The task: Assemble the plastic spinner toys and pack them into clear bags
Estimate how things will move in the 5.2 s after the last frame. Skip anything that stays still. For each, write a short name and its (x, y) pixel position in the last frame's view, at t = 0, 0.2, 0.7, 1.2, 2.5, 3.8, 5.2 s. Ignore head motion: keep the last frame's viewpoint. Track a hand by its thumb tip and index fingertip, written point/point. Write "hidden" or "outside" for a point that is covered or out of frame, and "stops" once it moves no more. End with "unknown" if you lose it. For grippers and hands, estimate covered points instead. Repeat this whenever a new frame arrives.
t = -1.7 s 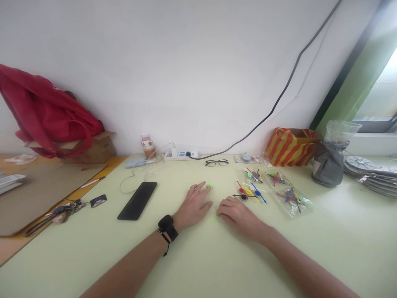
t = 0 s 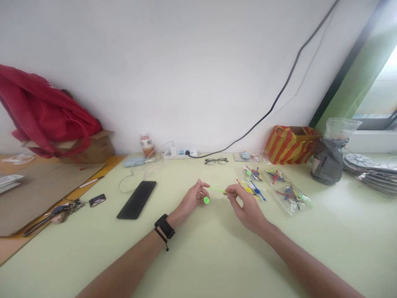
green spinner arrow: (225, 194) (214, 201) (213, 203) (216, 201) (217, 204) (217, 201) (204, 196)
round green spinner base: (207, 200) (208, 201) (212, 201) (216, 202) (217, 204) (217, 201) hidden
red spinner: (241, 189) (241, 189) (241, 189) (241, 189) (241, 189) hidden (208, 198)
blue spinner: (257, 191) (257, 191) (257, 191) (257, 191) (257, 191) (257, 191) (221, 200)
black spinner: (243, 195) (243, 195) (243, 195) (243, 195) (243, 195) hidden (217, 209)
yellow spinner: (248, 190) (248, 190) (248, 190) (248, 190) (248, 190) (248, 190) (221, 208)
left hand: (201, 179)/(210, 189) (208, 186)/(214, 190) (221, 209)/(218, 198) (220, 209)/(218, 200) (221, 209)/(222, 196) (217, 200)/(216, 197) (214, 217)/(212, 184)
right hand: (230, 196)/(226, 196) (225, 204)/(221, 205) (223, 207)/(221, 209) (224, 204)/(221, 207) (222, 206)/(224, 209) (226, 199)/(222, 188) (221, 212)/(215, 192)

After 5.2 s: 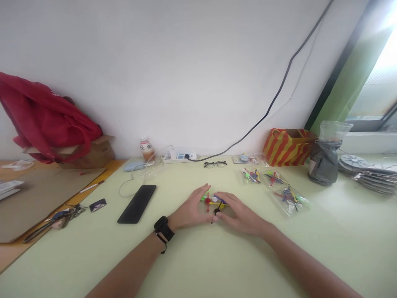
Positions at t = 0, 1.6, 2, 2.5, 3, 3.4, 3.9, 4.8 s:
clear zip bag: hidden (245, 160) (246, 151) (217, 177) (207, 161) (212, 168) (213, 165) (212, 165)
left hand: (214, 220)/(212, 187) (218, 213)/(221, 194) (216, 167)/(216, 151) (210, 166)/(211, 172) (190, 150)/(192, 155) (198, 157)/(199, 160) (195, 151)/(201, 150) (199, 153)/(205, 148)
right hand: (220, 214)/(215, 194) (247, 160)/(249, 161) (248, 146)/(248, 146) (219, 163)/(221, 165) (222, 172)/(218, 157) (223, 163)/(225, 155) (222, 156)/(224, 166) (225, 155)/(221, 155)

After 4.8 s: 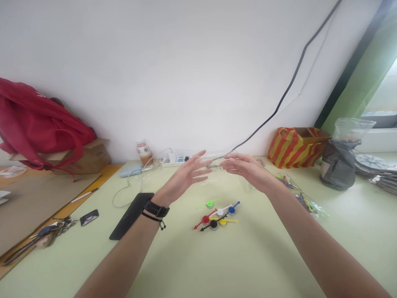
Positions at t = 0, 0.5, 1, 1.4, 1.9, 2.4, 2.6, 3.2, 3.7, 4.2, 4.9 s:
green spinner arrow: (210, 204) (210, 204) (210, 204) (210, 204) (210, 204) (217, 185) (220, 178) (219, 180) (196, 187) hidden hidden
white spinner: (220, 211) (220, 211) (220, 211) (220, 211) (220, 211) (220, 211) (220, 211) (220, 211) (220, 211) (224, 197) (240, 157)
clear zip bag: (215, 171) (215, 177) (204, 169) (216, 177) (203, 180) (200, 179) (202, 179) (213, 179) (204, 178) (205, 174) (211, 173)
left hand: (200, 159)/(207, 152) (197, 161)/(224, 169) (192, 156)/(201, 149) (224, 202)/(227, 166) (196, 189)/(196, 168) (195, 185)/(197, 167) (196, 184)/(199, 169) (209, 188)/(219, 174) (201, 179)/(210, 169) (204, 180)/(210, 165) (214, 189)/(219, 159)
right hand: (230, 160)/(225, 159) (233, 177)/(216, 178) (235, 157)/(214, 173) (224, 160)/(210, 174) (220, 170)/(218, 178) (210, 198)/(206, 200) (219, 173)/(217, 172) (226, 160)/(224, 161) (221, 207)/(218, 208) (231, 192)/(229, 197) (252, 146)/(251, 145)

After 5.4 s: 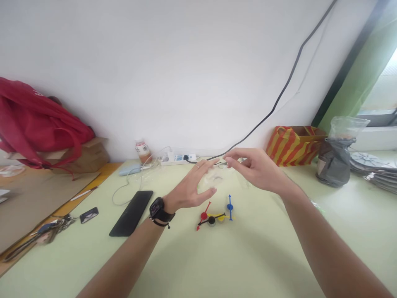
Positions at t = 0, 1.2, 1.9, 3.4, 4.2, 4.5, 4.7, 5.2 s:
green spinner arrow: hidden (205, 174) (207, 187) (207, 189) hidden hidden hidden hidden
blue spinner: (230, 207) (230, 207) (233, 206) (220, 166) (211, 186) (208, 184) (209, 184) hidden
black spinner: (212, 219) (212, 219) (212, 219) (212, 219) (212, 219) (212, 219) (212, 219) (210, 208)
white spinner: (218, 176) (198, 174) (204, 184) (207, 187) (205, 186) (202, 185) (203, 184) hidden
clear zip bag: (214, 176) (202, 174) (206, 182) stops
left hand: (217, 190)/(221, 159) (210, 180)/(208, 172) (214, 192)/(212, 184) (216, 193)/(214, 185) (216, 193)/(214, 185) (214, 191)/(211, 181) (214, 191)/(212, 182) (215, 193)/(214, 186)
right hand: (228, 161)/(226, 165) (233, 165)/(228, 164) (240, 206)/(232, 209) (226, 163)/(222, 163) (224, 165)/(223, 167) (220, 196)/(220, 198) (225, 220)/(225, 217) (223, 197)/(222, 205)

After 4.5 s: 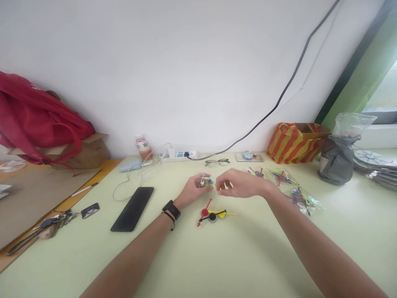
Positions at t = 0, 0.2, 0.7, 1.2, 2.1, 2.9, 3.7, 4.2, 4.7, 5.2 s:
black spinner: (212, 216) (212, 216) (211, 205) (219, 166) (199, 182) (201, 183) (204, 185) (206, 185) (201, 179) (200, 181)
yellow spinner: (221, 214) (221, 214) (221, 214) (221, 214) (221, 214) (222, 172) (219, 171) (218, 179) (207, 177) (207, 177)
left hand: (214, 188)/(212, 177) (215, 187)/(213, 178) (216, 190)/(215, 183) (217, 189)/(216, 184) (213, 185)/(211, 176) (214, 184)/(212, 181) (217, 189)/(213, 188) (218, 194)/(216, 188) (214, 186)/(213, 179) (213, 186)/(211, 178)
right hand: (221, 192)/(221, 195) (225, 217)/(226, 214) (224, 193)/(223, 202) (227, 161)/(224, 163) (221, 188)/(221, 188) (224, 169)/(219, 167) (224, 165)/(217, 167) (222, 170)/(219, 175) (221, 160)/(220, 165) (208, 215)/(204, 218)

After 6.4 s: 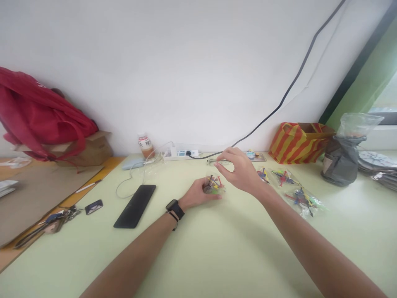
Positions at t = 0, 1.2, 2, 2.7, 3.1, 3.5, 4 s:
green spinner arrow: hidden (218, 247) (221, 238) (221, 236) (221, 241) (222, 242) (221, 235)
red spinner: (220, 185) (229, 235) (230, 228) (230, 227) (231, 231) (232, 232) (231, 225)
black spinner: (207, 186) (210, 233) (214, 225) (213, 225) (213, 228) (214, 229) (213, 223)
yellow spinner: (215, 186) (220, 233) (224, 225) (223, 225) (223, 227) (224, 228) (223, 223)
clear zip bag: (213, 184) (219, 227) (223, 222) (222, 221) (222, 221) (223, 222) (222, 217)
left hand: (222, 198)/(222, 187) (220, 202)/(224, 200) (211, 199)/(212, 195) (214, 202)/(212, 191) (211, 199)/(211, 199) (213, 200)/(211, 198) (209, 199)/(210, 196)
right hand: (219, 164)/(218, 164) (231, 206)/(228, 196) (237, 198)/(233, 194) (235, 200)/(231, 188) (233, 198)/(232, 200) (233, 199)/(231, 196) (238, 198)/(232, 196)

